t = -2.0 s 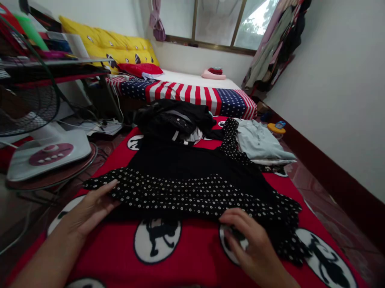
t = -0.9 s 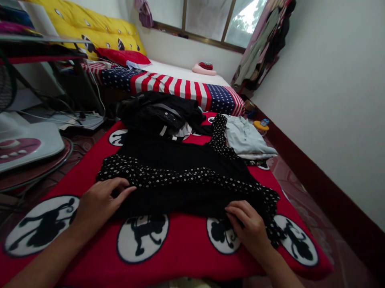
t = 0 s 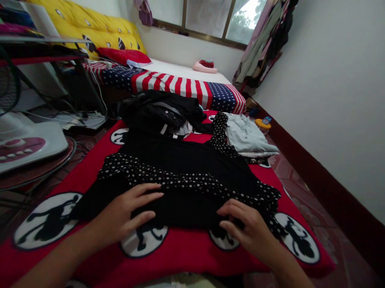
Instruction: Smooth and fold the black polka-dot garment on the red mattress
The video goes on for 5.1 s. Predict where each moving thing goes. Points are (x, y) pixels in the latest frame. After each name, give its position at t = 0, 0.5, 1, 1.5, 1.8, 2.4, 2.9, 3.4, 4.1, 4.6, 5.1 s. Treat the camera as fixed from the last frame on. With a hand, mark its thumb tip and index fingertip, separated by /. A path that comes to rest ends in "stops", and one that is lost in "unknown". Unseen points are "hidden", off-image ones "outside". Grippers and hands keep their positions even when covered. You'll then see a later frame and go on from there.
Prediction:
black polka-dot garment: (185, 179) (182, 181) (181, 182) (181, 184) (182, 185) (183, 181) (174, 177) (173, 178) (173, 177) (172, 180) (176, 181)
left hand: (151, 216)/(161, 201) (132, 187)/(143, 180) (109, 169)/(124, 164) (88, 190)/(98, 197) (134, 180)/(146, 183) (142, 191)/(143, 170) (176, 193)/(187, 181) (219, 216)/(231, 202) (218, 205)/(219, 210) (212, 203)/(215, 183) (209, 201)/(216, 183)
right hand: (221, 223)/(217, 219) (217, 213)/(211, 213) (234, 196)/(231, 192) (229, 206)/(227, 207) (211, 180)/(212, 179) (194, 198)/(192, 178) (223, 205)/(219, 193) (260, 209)/(260, 189) (275, 219)/(275, 221) (285, 229)/(282, 225) (192, 203)/(203, 176)

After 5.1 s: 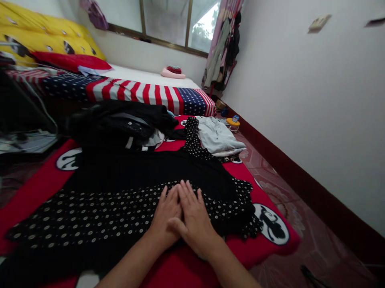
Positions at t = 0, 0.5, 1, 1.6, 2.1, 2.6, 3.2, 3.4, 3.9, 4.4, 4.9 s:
black polka-dot garment: (147, 200) (160, 201) (158, 202) (159, 199) (152, 192) (157, 198) (154, 204) (156, 208) (155, 216) (162, 213) (166, 214)
left hand: (189, 212)/(193, 191) (136, 223)/(129, 194) (76, 223)/(71, 212) (163, 187)/(163, 173) (161, 187)/(162, 173) (161, 187)/(162, 173) (142, 181)/(150, 167) (123, 170)/(139, 153) (82, 201)/(103, 194) (116, 186)/(119, 179) (127, 190)/(126, 175)
right hand: (169, 220)/(177, 187) (180, 214)/(186, 189) (181, 214)/(183, 191) (187, 201)/(187, 193) (190, 125)/(193, 119) (196, 120)/(199, 120) (238, 152)/(241, 153) (247, 175)/(248, 174) (247, 199)/(240, 192) (221, 168)/(216, 159) (226, 169)/(220, 166)

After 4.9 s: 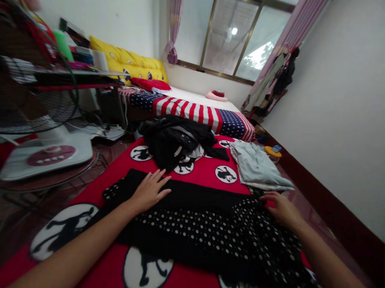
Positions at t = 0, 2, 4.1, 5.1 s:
black polka-dot garment: (196, 226) (186, 222) (183, 223) (190, 221)
right hand: (265, 205)/(258, 199) (250, 223)/(245, 210) (265, 209)/(260, 207) (253, 201)/(255, 207)

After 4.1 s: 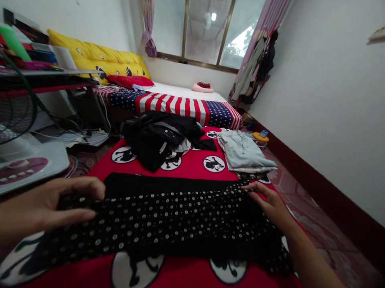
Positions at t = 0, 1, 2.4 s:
black polka-dot garment: (168, 218) (180, 215) (179, 221)
left hand: (97, 207)/(91, 199) (127, 170)/(123, 163) (179, 199)/(181, 185)
right hand: (249, 192)/(245, 190) (240, 186)/(242, 191) (183, 204)/(180, 194)

